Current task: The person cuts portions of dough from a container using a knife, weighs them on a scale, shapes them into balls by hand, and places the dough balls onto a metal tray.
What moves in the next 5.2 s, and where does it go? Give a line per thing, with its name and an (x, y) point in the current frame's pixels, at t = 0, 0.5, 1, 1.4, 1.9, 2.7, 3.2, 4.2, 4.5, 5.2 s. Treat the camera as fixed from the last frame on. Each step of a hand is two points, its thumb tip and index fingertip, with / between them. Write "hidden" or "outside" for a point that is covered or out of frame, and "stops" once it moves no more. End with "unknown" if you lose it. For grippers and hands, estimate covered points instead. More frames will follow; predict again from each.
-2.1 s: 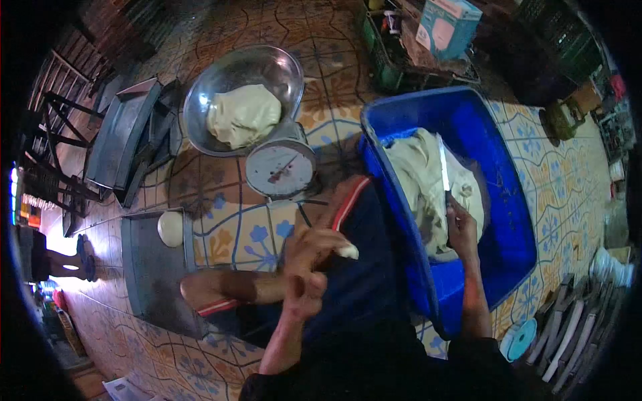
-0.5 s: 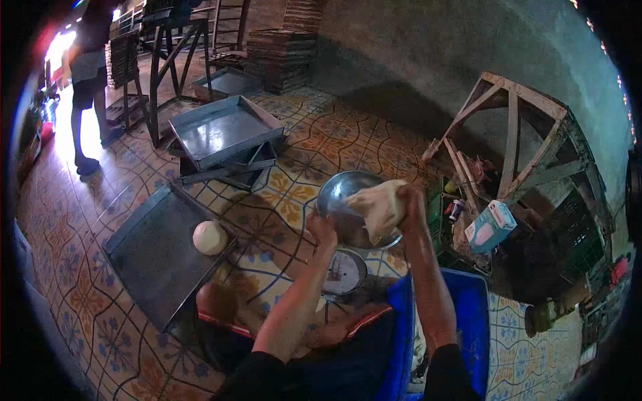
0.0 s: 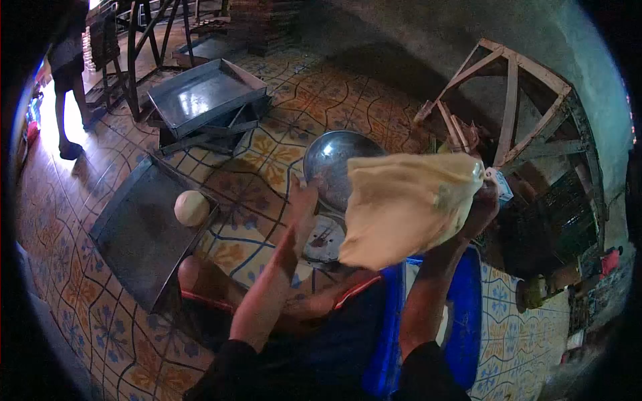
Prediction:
pale dough portion: (406, 206) (305, 314) (297, 310) (288, 320) (299, 313) (300, 324) (254, 251) (170, 243) stops
left hand: (314, 176)/(304, 172) (283, 295)/(295, 285) (261, 281)/(286, 282) (256, 281)/(275, 284) (266, 291)/(277, 295) (275, 327)/(269, 259) (214, 268)/(202, 252) (326, 315)/(341, 296) (343, 257)/(343, 246) (312, 171)/(298, 165)
right hand: (476, 189)/(464, 164) (335, 292)/(320, 292) (353, 277)/(328, 278) (331, 277)/(312, 284) (315, 286)/(303, 286) (285, 306)/(281, 292) (231, 248)/(238, 227) (389, 259)/(398, 246) (419, 256)/(403, 260) (427, 264)/(419, 259)

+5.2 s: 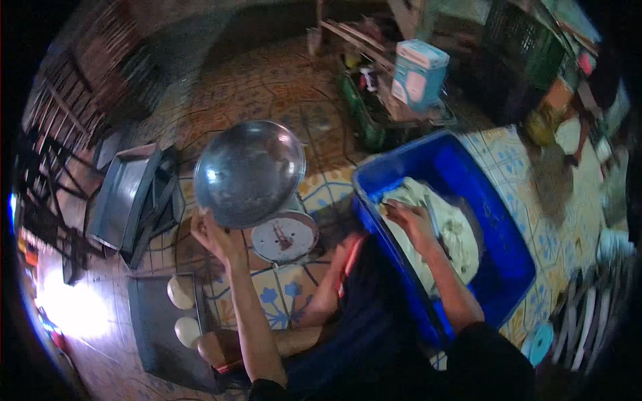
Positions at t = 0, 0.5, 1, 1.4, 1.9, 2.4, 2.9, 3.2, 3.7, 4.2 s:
long knife with dark handle: (433, 221) (433, 221) (433, 221) (433, 221) (433, 221) (433, 221) (440, 228) (512, 193) (488, 204) (473, 207)
left hand: (205, 209)/(197, 209) (211, 206)/(202, 190) (217, 211)/(210, 198) (213, 210)/(214, 202) (238, 266)/(241, 243) (382, 270)/(392, 250) (432, 189)/(427, 201) (442, 206)/(442, 182) (443, 273)/(446, 255) (451, 258)/(442, 230)
right hand: (392, 200)/(382, 197) (266, 210)/(258, 204) (249, 178)/(231, 174) (252, 190)/(239, 179) (259, 252)/(239, 225) (401, 250)/(404, 209) (452, 252)/(455, 232) (512, 219)/(514, 211) (498, 228)/(500, 218) (486, 237)/(487, 218)

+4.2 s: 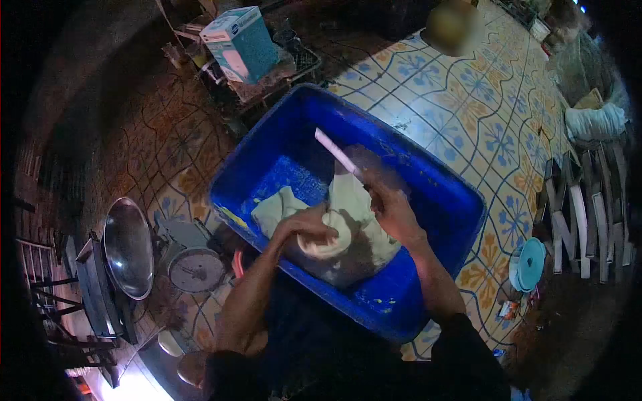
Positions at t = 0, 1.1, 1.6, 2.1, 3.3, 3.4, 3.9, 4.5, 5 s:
long knife with dark handle: (349, 164) (290, 268) (246, 257) (256, 239) (329, 204) (319, 203) (307, 252) (232, 254) (232, 254)
pale dough portion: (325, 235) (219, 232) (91, 240) (136, 251) (136, 251) (136, 251) (136, 251) (136, 251) (125, 256)
left hand: (340, 238)/(329, 201) (189, 241)/(183, 213) (84, 240)/(73, 221) (120, 268)/(102, 261) (309, 225)/(309, 220) (313, 233)/(313, 228) (206, 252)/(192, 238) (127, 288)/(120, 287) (135, 272)/(127, 269)
right hand: (376, 198)/(367, 174) (315, 279)/(302, 262) (273, 262)/(260, 246) (281, 251)/(279, 232) (346, 220)/(344, 202) (339, 225)/(336, 208) (335, 267)/(334, 250) (148, 293)/(138, 290) (108, 245)/(110, 246)

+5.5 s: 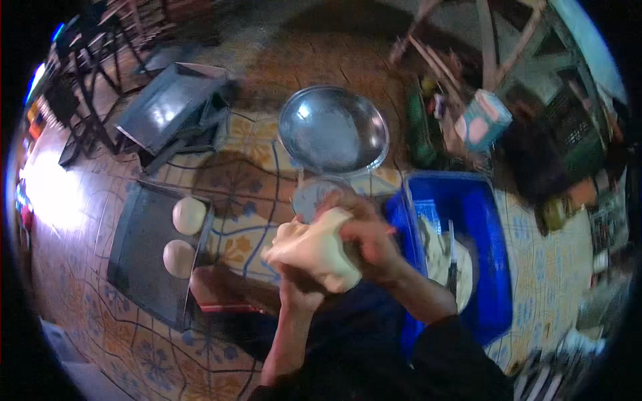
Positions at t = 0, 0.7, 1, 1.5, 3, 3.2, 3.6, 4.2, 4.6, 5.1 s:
pale dough portion: (315, 250) (342, 123) (339, 137) (330, 139) (331, 114) (365, 110) (332, 262) (327, 263) (321, 279) (313, 294)
left hand: (274, 261)/(297, 229) (363, 109)/(350, 97) (355, 123)/(336, 104) (264, 159)/(260, 157) (295, 139)/(282, 131) (290, 158)/(274, 156) (300, 249)/(310, 248) (276, 254)/(284, 245) (273, 260)/(281, 249) (257, 278)/(264, 248)
right hand: (346, 212)/(326, 213) (435, 243)/(440, 233) (425, 248)/(430, 239) (431, 250)/(433, 241) (352, 83)/(350, 85) (407, 86)/(389, 82) (355, 236)/(345, 227) (326, 252)/(327, 247) (310, 262)/(313, 261) (293, 288)/(289, 278)

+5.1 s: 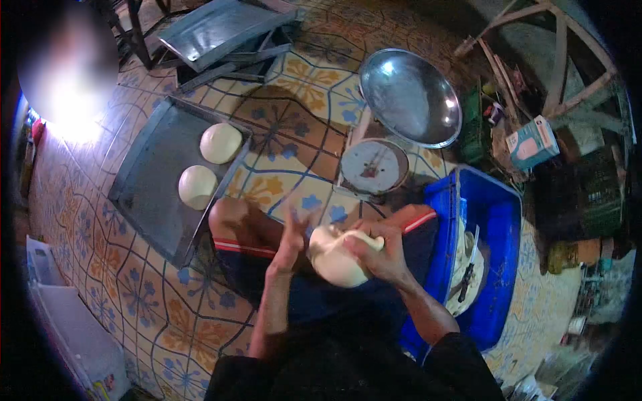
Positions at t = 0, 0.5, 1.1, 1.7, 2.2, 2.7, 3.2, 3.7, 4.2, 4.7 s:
long knife with dark handle: (469, 267) (469, 267) (469, 267) (469, 267) (472, 260) (514, 269) (486, 256) (477, 253) (469, 249) (459, 245)
pale dough portion: (339, 257) (320, 211) (172, 231) stops
pale dough portion: hidden hidden hidden hidden hidden hidden (455, 245) (504, 244) (561, 205) (454, 81)
left hand: (306, 227)/(313, 195) (260, 249)/(235, 228) (112, 278)/(105, 268) (413, 245)/(421, 225) (485, 238)/(485, 233) (457, 241)/(463, 208) (474, 245)/(478, 234) (527, 257)/(534, 242) (586, 222)/(588, 190) (462, 74)/(467, 49)
right hand: (346, 247)/(342, 235) (270, 236)/(282, 160) (169, 272)/(164, 251) (432, 245)/(436, 220) (466, 289)/(475, 278) (500, 289)/(499, 284) (484, 277)/(493, 266) (464, 286)/(469, 270) (462, 265)/(464, 246) (458, 272)/(465, 256)

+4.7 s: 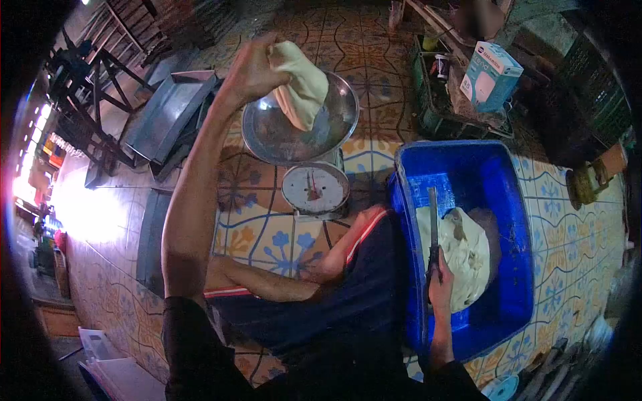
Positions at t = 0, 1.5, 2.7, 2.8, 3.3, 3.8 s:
long knife with dark handle: (433, 233) (281, 103) (513, 259) (500, 259) (475, 249) hidden
pale dough portion: (299, 85) (281, 119) (288, 132) (288, 132) (288, 132) (274, 123)
left hand: (293, 77)/(291, 46) (276, 72)/(272, 73) (452, 293)/(461, 273) (451, 287)/(460, 269) (302, 206)/(305, 202) (271, 140)/(268, 135)
right hand: (436, 263)/(440, 244) (290, 123)/(293, 106) (495, 281)/(504, 269) (487, 282)/(496, 270) (474, 271)/(483, 257) (271, 148)/(259, 139)

